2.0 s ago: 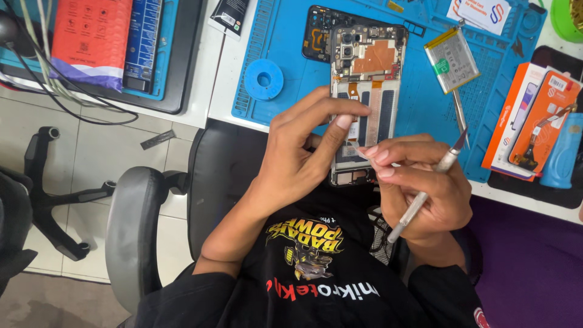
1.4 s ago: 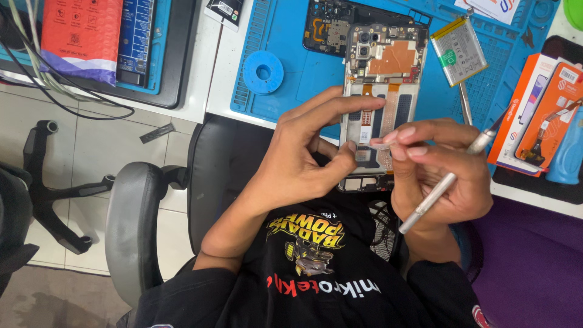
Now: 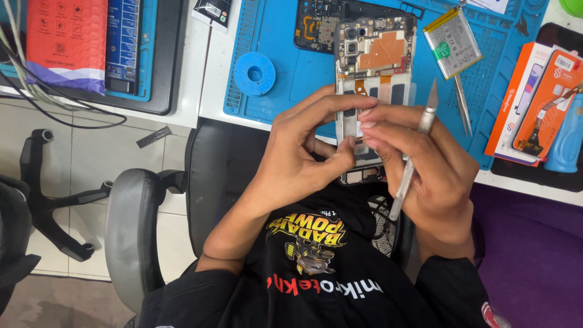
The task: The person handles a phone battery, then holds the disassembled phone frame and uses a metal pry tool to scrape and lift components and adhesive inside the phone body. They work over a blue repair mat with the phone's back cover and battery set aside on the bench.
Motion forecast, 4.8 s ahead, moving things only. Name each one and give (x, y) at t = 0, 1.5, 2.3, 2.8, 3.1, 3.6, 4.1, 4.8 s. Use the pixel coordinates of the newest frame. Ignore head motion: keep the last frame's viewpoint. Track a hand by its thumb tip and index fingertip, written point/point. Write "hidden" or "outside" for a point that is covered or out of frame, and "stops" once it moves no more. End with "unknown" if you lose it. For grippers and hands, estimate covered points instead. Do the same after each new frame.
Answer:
disassembled phone frame: (373, 98) (369, 100) (373, 104) (371, 108) (371, 107) (377, 116) (378, 113) (380, 110)
silver craft knife: (414, 153) (432, 153) (413, 152) (419, 159) (420, 167) (459, 251) (416, 246) (414, 241)
translucent adhesive film strip: hidden (369, 142) (387, 143) (378, 159) (370, 153) (359, 167) (367, 185) (369, 183)
left hand: (349, 140)/(371, 97) (354, 144)/(359, 132) (353, 141)/(365, 126) (357, 151)/(362, 138) (356, 151)/(360, 137) (350, 161)/(356, 148) (354, 167)/(357, 155) (356, 166)/(359, 154)
right hand: (365, 132)/(371, 119) (363, 141)/(386, 114) (368, 137)/(372, 114) (367, 140)/(381, 122) (368, 147)/(386, 129) (412, 215)/(434, 186) (378, 195)/(395, 187) (378, 191)/(393, 183)

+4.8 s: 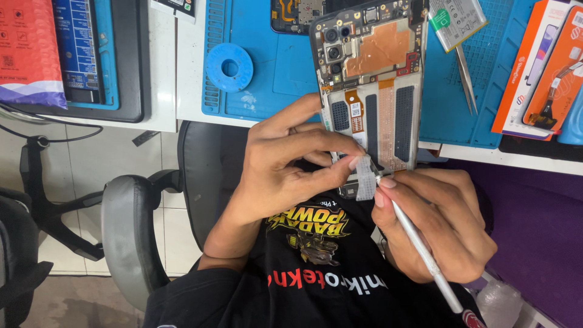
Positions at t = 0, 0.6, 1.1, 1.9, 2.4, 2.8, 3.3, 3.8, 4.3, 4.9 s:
disassembled phone frame: (372, 97) (369, 97) (366, 95) (369, 86) (368, 88) (374, 95) (382, 102) stops
silver craft knife: (415, 238) (414, 238) (420, 223) (410, 166) (408, 168) (413, 177) (415, 184) (409, 177) (396, 173) (400, 169)
translucent adhesive film strip: (364, 178) (360, 177) (360, 159) (379, 166) (378, 170) (378, 179) (377, 192) (382, 182) (383, 169) (386, 183)
left hand: (350, 159)/(352, 147) (350, 157)/(351, 145) (348, 153)/(351, 140) (351, 139)/(364, 123) (346, 137)/(363, 120) (350, 145)/(365, 130) (349, 160)/(357, 151) (353, 162)/(339, 155) (351, 159)/(337, 151) (353, 163)/(339, 152)
right hand: (375, 185)/(390, 176) (374, 185)/(391, 177) (389, 179)/(402, 167) (364, 145)/(374, 134) (366, 148)/(371, 137) (375, 159)/(377, 149) (374, 159)/(380, 160) (371, 153)/(377, 144) (375, 146)/(376, 143) (362, 159)/(373, 148)

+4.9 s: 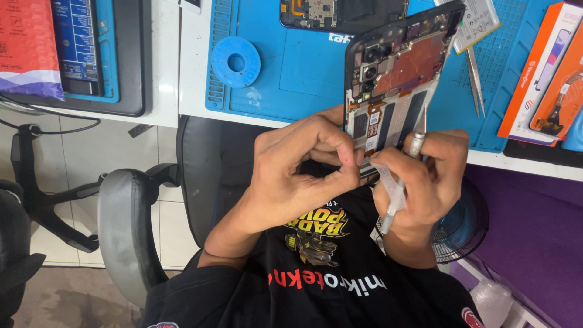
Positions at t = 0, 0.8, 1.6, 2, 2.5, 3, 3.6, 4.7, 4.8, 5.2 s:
disassembled phone frame: (393, 101) (392, 100) (379, 91) (374, 86) (370, 86) (370, 84) (365, 86) (365, 76) stops
silver craft knife: (405, 171) (405, 176) (411, 182) (418, 167) (426, 160) (435, 169) (409, 174) (395, 215) (395, 213) (393, 209)
translucent adhesive film strip: (391, 185) (388, 189) (394, 196) (388, 161) (385, 153) (359, 183) (357, 167) (366, 113) (366, 110) (366, 119)
left hand: (359, 165)/(346, 153) (358, 164)/(345, 152) (344, 157)/(337, 145) (348, 142)/(357, 132) (352, 144)/(353, 131) (354, 168)/(359, 128) (350, 152)/(356, 132) (352, 138)/(354, 127) stops
right hand: (367, 160)/(379, 150) (370, 164)/(377, 155) (367, 161)/(374, 160) (365, 143)/(386, 140) (379, 151)/(399, 131) (404, 139)/(416, 131) (369, 147)/(385, 141) (369, 173)/(385, 174) (369, 170)/(382, 171) (369, 162)/(382, 166)

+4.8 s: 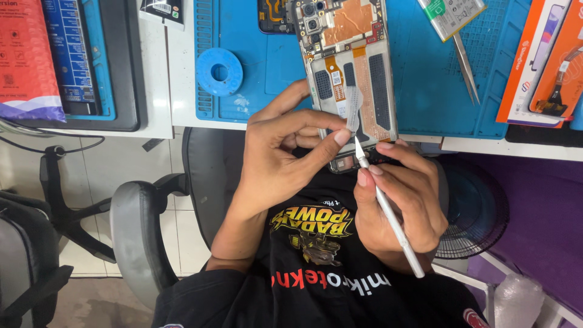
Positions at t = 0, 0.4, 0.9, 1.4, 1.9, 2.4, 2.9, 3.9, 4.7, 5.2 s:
disassembled phone frame: (348, 73) (348, 71) (346, 66) (344, 64) (340, 65) (363, 60) (428, 43) (462, 37) (402, 30) (360, 26)
silver craft knife: (388, 208) (386, 204) (389, 199) (385, 196) (391, 194) (425, 136) (453, 147) (476, 143) (441, 123) (415, 130)
translucent adhesive film strip: (353, 107) (354, 116) (354, 101) (352, 97) (341, 92) (327, 79) (315, 77) (290, 85) hidden hidden
left hand: (342, 135)/(344, 124) (343, 132)/(345, 123) (342, 127)/(345, 116) (340, 127)/(343, 119) (333, 121)/(335, 117) (335, 99)/(332, 98) (306, 101)/(291, 100) (300, 76)/(305, 55) unknown
right hand: (359, 166)/(373, 167) (359, 159)/(373, 161) (362, 158)/(373, 158) (358, 156)/(371, 154) (369, 159)/(378, 158) (387, 112)/(406, 95) (426, 119)/(449, 106) (457, 115)/(481, 104) (414, 99)/(435, 85) (389, 123)/(420, 88)

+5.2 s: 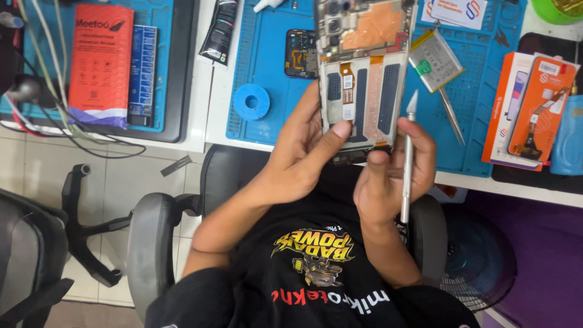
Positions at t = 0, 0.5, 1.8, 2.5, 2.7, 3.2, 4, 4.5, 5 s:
disassembled phone frame: (363, 75) (364, 97) (384, 108) (383, 108) (382, 107) (382, 106) (383, 108) (379, 107) (375, 110)
silver craft knife: (408, 159) (449, 234) (462, 232) (460, 235) (459, 238) (454, 240) (445, 245) (443, 240) (438, 242)
left hand: (346, 127)/(344, 76) (362, 172)/(357, 100) (370, 189)/(363, 123) (369, 189)/(363, 126) (369, 188)/(360, 123) (370, 188)/(360, 122) (373, 187)/(364, 125) (372, 187)/(361, 123) (371, 188)/(359, 124)
right hand: (385, 151)/(412, 125) (415, 216)/(428, 187) (396, 193)/(419, 181) (394, 192)/(417, 181) (393, 189)/(416, 182) (392, 189)/(416, 183) (393, 196)/(415, 192) (392, 193)/(413, 189) (392, 188)/(410, 187)

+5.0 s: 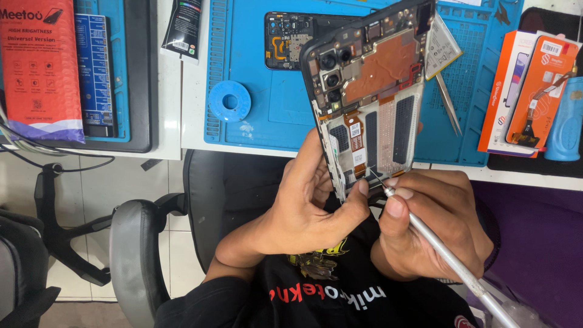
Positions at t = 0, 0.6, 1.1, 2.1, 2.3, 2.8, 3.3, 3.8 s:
disassembled phone frame: (369, 107) (369, 108) (360, 103) stops
silver craft knife: (441, 252) (439, 254) (427, 257) stops
left hand: (367, 191)/(352, 123) (367, 192)/(353, 125) (365, 189)/(346, 120) (364, 184)/(344, 116) stops
right hand: (390, 195)/(409, 191) (388, 194)/(407, 192) (381, 196)/(396, 197) stops

